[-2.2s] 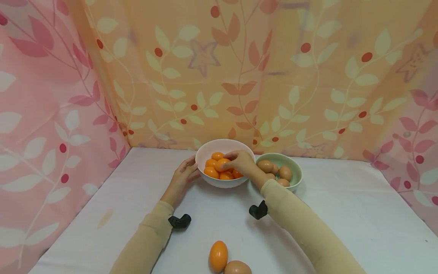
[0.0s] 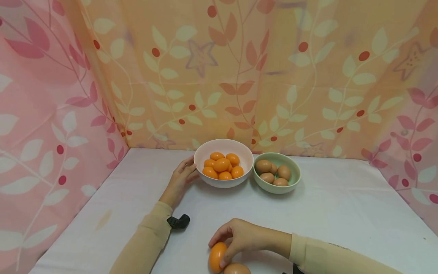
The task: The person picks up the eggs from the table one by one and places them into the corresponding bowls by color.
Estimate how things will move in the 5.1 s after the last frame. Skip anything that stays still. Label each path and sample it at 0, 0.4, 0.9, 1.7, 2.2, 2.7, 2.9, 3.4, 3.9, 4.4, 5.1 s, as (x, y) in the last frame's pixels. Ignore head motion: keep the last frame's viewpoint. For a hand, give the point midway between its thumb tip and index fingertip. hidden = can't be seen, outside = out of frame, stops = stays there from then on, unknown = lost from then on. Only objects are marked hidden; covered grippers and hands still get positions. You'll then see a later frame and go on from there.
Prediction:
orange egg: (218, 257) (217, 256) (213, 206) (214, 158) (218, 152) stops
right hand: (214, 259) (214, 256) (209, 205) (211, 155) (214, 148) (215, 150) (215, 150) (214, 152) (215, 152) (217, 150) (223, 180)

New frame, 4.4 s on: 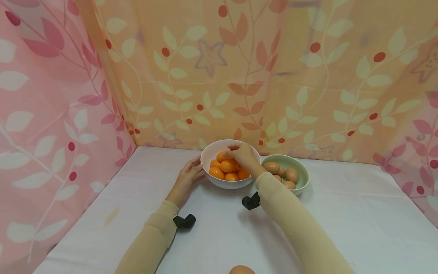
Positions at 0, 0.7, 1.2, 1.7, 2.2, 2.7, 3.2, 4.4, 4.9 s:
right hand: (224, 151) (230, 181) (238, 213) (242, 235) (248, 263) outside (240, 273) outside outside

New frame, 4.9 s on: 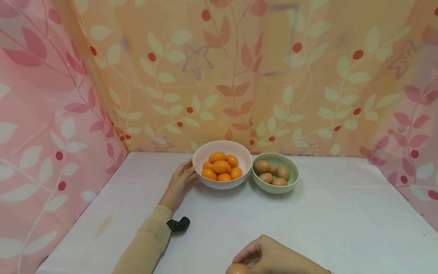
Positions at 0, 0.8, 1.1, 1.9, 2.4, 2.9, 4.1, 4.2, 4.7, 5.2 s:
brown egg: (237, 269) (270, 197) (276, 181) (278, 170) stops
right hand: (237, 273) (272, 195) (278, 181) (281, 168) (278, 168) (279, 168) (280, 167) (281, 166) (287, 160) (287, 160)

